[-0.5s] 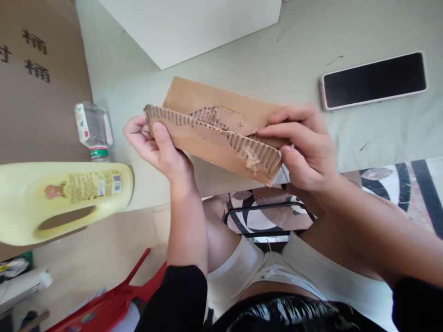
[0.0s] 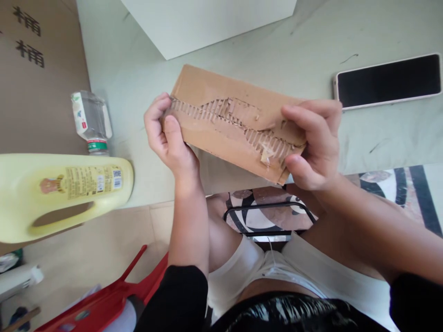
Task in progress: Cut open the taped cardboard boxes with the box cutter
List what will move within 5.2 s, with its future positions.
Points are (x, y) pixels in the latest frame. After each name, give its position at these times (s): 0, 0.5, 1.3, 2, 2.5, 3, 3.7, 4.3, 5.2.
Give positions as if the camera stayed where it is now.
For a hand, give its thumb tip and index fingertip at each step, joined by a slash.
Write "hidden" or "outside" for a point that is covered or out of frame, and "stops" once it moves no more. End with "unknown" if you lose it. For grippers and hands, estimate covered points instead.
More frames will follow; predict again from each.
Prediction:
left hand: (169, 121)/(165, 104) (165, 117)/(174, 111) (173, 120)/(178, 108) (189, 121)/(194, 116) (188, 125)/(194, 113) (187, 127)/(197, 109) stops
right hand: (287, 166)/(285, 110) (286, 157)/(269, 129) (287, 152)/(264, 142) (288, 151)/(259, 153) (282, 155)/(257, 157) (287, 152)/(267, 155) (290, 150)/(269, 153) (290, 151)/(270, 152) (288, 155)/(285, 159)

